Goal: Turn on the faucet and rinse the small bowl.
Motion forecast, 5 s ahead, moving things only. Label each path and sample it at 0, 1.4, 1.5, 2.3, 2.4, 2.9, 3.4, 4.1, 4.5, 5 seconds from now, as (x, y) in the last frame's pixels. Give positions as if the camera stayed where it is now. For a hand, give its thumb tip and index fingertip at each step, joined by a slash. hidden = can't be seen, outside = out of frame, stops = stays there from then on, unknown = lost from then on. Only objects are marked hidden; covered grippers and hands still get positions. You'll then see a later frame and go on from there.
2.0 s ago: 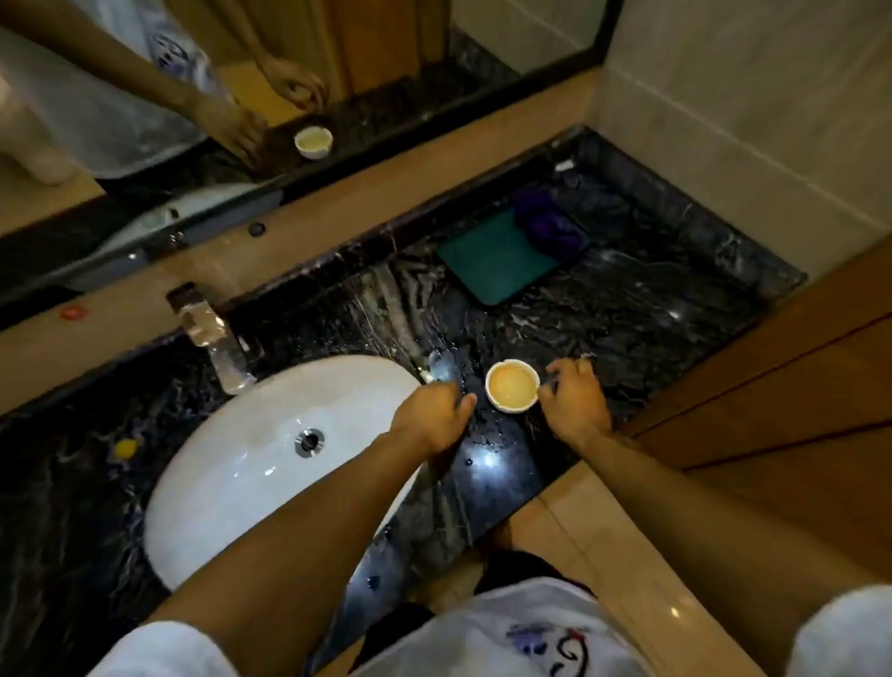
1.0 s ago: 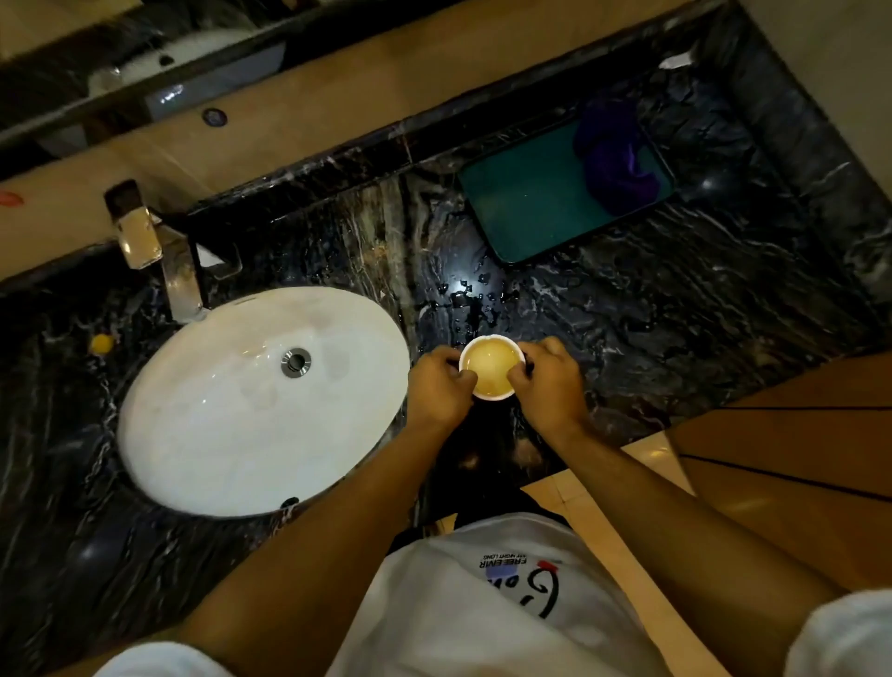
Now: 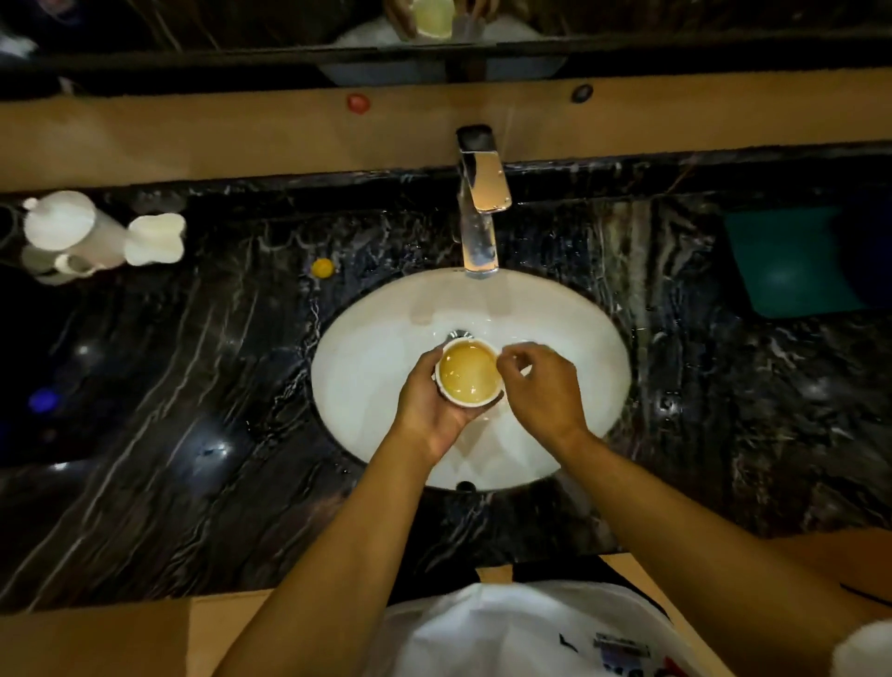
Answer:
small white bowl: (470, 373) (469, 297) (469, 296) (470, 299) (469, 298) (459, 303) (459, 313) stops
left hand: (451, 351)/(471, 347) (450, 278)/(468, 277) (450, 277)/(469, 277) (454, 284)/(467, 284) (458, 294)/(466, 281) (456, 298)/(457, 283) (454, 311)/(458, 298) (457, 315)/(459, 300) (466, 301)/(464, 296) (451, 308)/(465, 297)
right hand: (506, 355)/(503, 348) (468, 181)/(477, 118) (467, 180)/(475, 118) (501, 291)/(509, 265) (474, 306)/(481, 285) (462, 309)/(457, 290) (474, 321)/(460, 306) (490, 307)/(491, 321) (478, 301)/(477, 297) (480, 295)/(493, 310)

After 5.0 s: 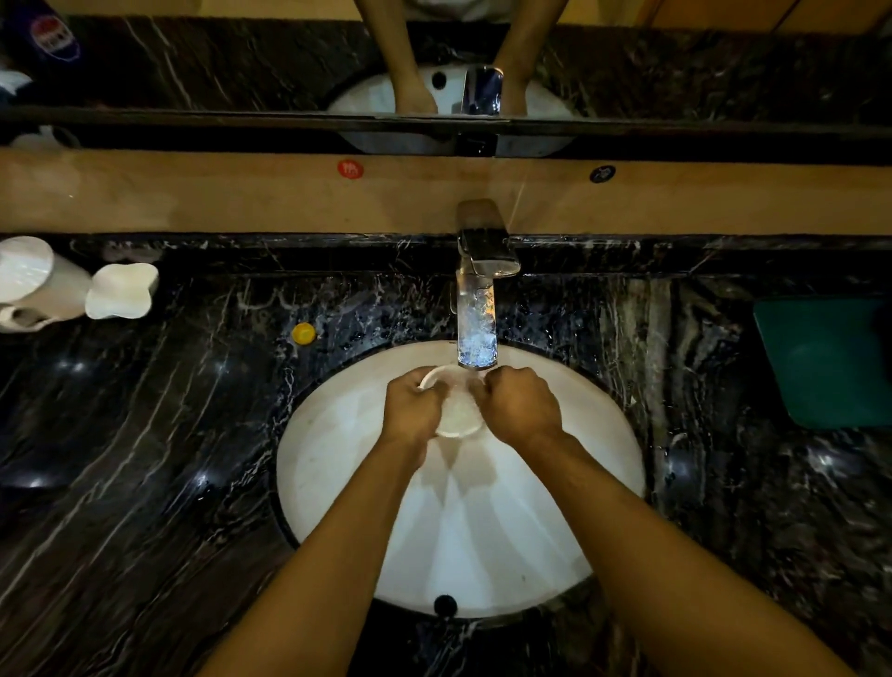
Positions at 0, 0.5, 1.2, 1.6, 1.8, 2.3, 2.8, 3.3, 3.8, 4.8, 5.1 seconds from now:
small white bowl: (454, 401) (449, 380) (455, 378) (463, 404) (463, 386) (462, 395) (462, 392) (462, 394) (467, 403) (463, 403) (459, 402)
left hand: (442, 389)/(458, 378) (444, 377)/(447, 370) (448, 378)/(452, 360) (460, 380)/(466, 374) (451, 380)/(451, 362) (450, 377)/(457, 362) (462, 412)/(451, 373) (449, 387)/(457, 363) (454, 410)/(457, 366) (455, 404)/(464, 378) (454, 406)/(453, 380)
right hand: (475, 377)/(490, 392) (476, 387)/(470, 375) (480, 381)/(480, 369) (481, 375)/(482, 377) (493, 376)/(493, 363) (485, 372)/(495, 380) (488, 392)/(482, 375) (477, 391)/(474, 378) (482, 372)/(499, 403) (477, 372)/(488, 384) (478, 390)/(470, 378)

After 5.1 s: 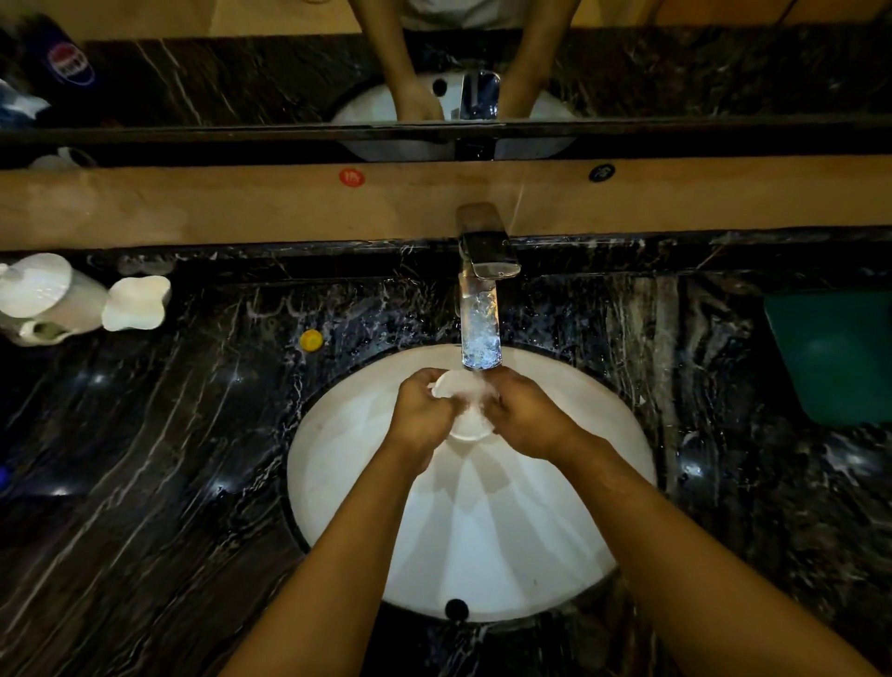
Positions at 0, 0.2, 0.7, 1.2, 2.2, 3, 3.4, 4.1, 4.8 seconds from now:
left hand: (461, 408)/(459, 383) (467, 411)/(465, 386) (450, 389)/(465, 373) (453, 406)/(462, 387) (453, 389)/(464, 383) (453, 375)/(485, 408) (451, 384)/(471, 386) (465, 396)/(480, 395) (474, 410)/(476, 403)
right hand: (485, 392)/(476, 380) (482, 381)/(488, 384) (496, 386)/(502, 396) (486, 391)/(484, 381) (474, 391)/(478, 390) (469, 376)/(461, 382) (453, 369)/(449, 372) (481, 358)/(473, 366) (472, 367)/(457, 379)

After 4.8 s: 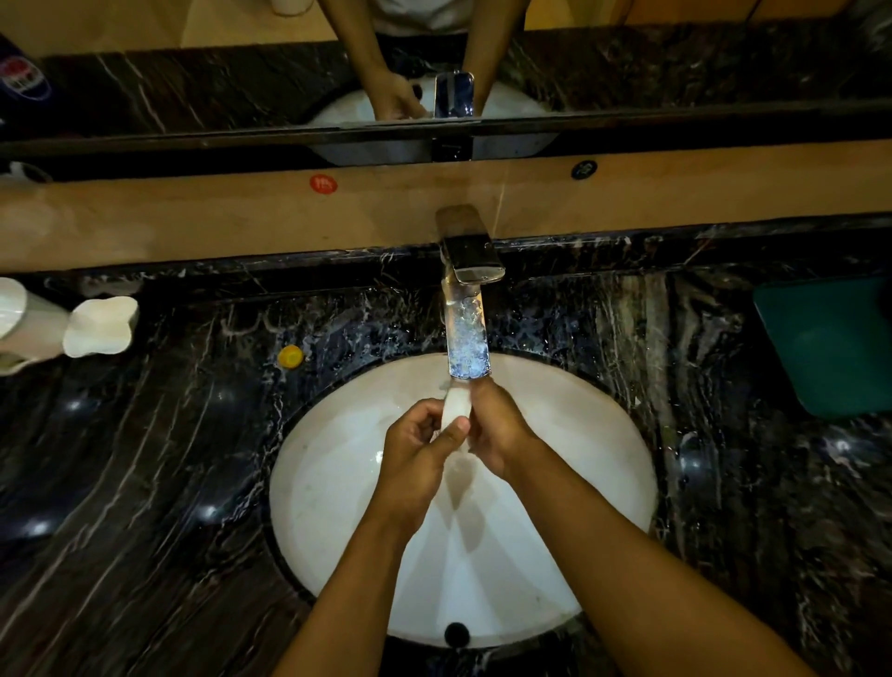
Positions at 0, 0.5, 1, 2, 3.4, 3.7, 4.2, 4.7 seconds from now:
left hand: (465, 422)/(466, 414) (447, 377)/(470, 399) (434, 389)/(455, 410) (428, 375)/(448, 384) (445, 406)/(465, 406) (458, 393)/(471, 405) (454, 389)/(473, 397) (448, 383)/(462, 389)

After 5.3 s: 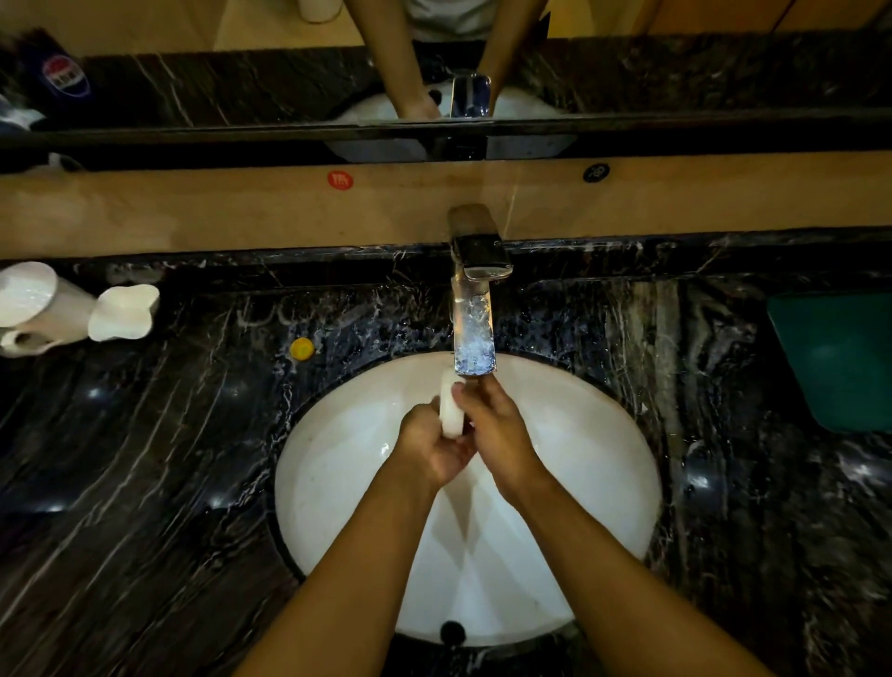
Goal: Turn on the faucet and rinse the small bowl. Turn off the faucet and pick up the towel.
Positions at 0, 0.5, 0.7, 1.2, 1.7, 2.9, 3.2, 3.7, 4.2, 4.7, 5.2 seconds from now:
small white bowl: (452, 405) (461, 406) (466, 404) (463, 393) (470, 400) (440, 410) (435, 412) (439, 457) (450, 448) (445, 451) (516, 474)
chrome faucet lever: (481, 258) (481, 258) (481, 258) (481, 258) (481, 258) (483, 255) (499, 253) (506, 258) stops
left hand: (452, 400)/(476, 389) (445, 369)/(479, 380) (449, 381)/(468, 387) (457, 381)/(464, 377) (461, 404)/(465, 384) (445, 424)/(436, 398) (442, 421)/(434, 399) (437, 430)/(439, 428) (403, 448)/(421, 428) (390, 444)/(407, 425) (500, 447)/(497, 456)
right hand: (454, 387)/(451, 377) (463, 380)/(463, 373) (480, 386)/(468, 385) (477, 379)/(470, 381) (489, 378)/(487, 383) (513, 268)/(493, 300) (552, 258)/(523, 303) (447, 460)/(453, 459) (485, 464)/(480, 438) (483, 460)/(482, 432) (559, 475)/(554, 458)

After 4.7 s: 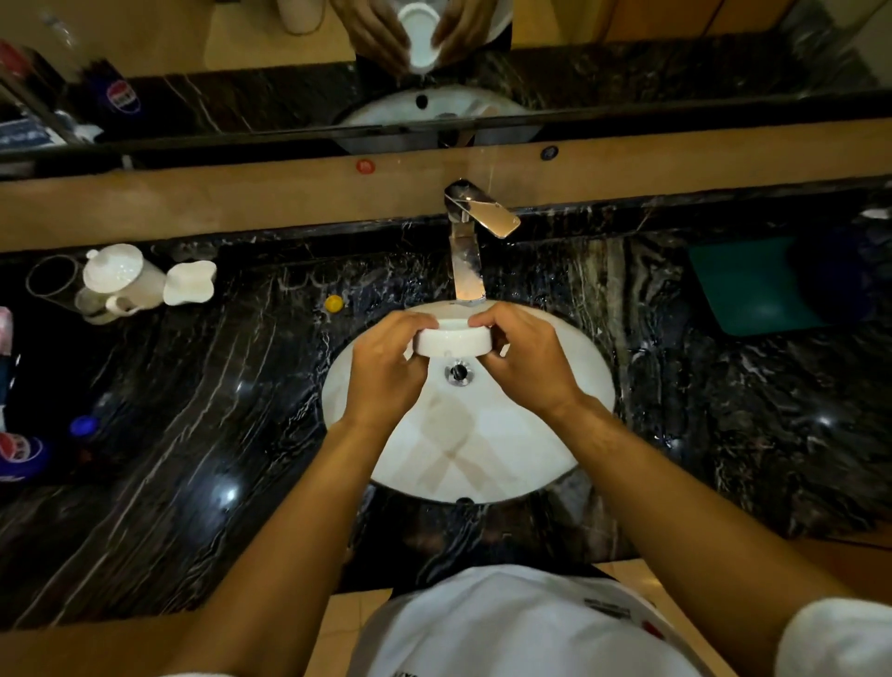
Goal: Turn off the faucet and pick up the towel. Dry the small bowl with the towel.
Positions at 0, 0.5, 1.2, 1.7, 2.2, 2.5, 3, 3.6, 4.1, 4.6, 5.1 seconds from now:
small white bowl: (454, 339) (503, 355) (740, 309) (740, 305) (661, 326) (560, 369) (538, 409) (590, 395) (612, 395) (620, 386) (627, 407)
purple towel: (833, 275) (833, 275) (833, 275) (816, 254) (739, 351) (615, 397) (573, 434) (620, 383) (636, 391) (655, 373) (657, 406)
left hand: (418, 336)/(429, 321) (491, 335)/(490, 344) (744, 310)/(738, 301) (739, 310)/(733, 296) (668, 326)/(667, 307) (571, 334)/(562, 321) (526, 359)/(564, 375) (585, 342)/(603, 354) (611, 336)/(655, 352) (617, 340)/(648, 353) (639, 350)/(673, 402)
right hand: (481, 347)/(479, 326) (531, 354)/(528, 345) (817, 298)/(824, 286) (827, 266)/(837, 244) (745, 320)/(734, 308) (604, 383)/(597, 375) (548, 421)/(552, 433) (607, 406)/(600, 402) (637, 423)/(636, 440) (636, 436)/(636, 408) (685, 461)/(650, 461)

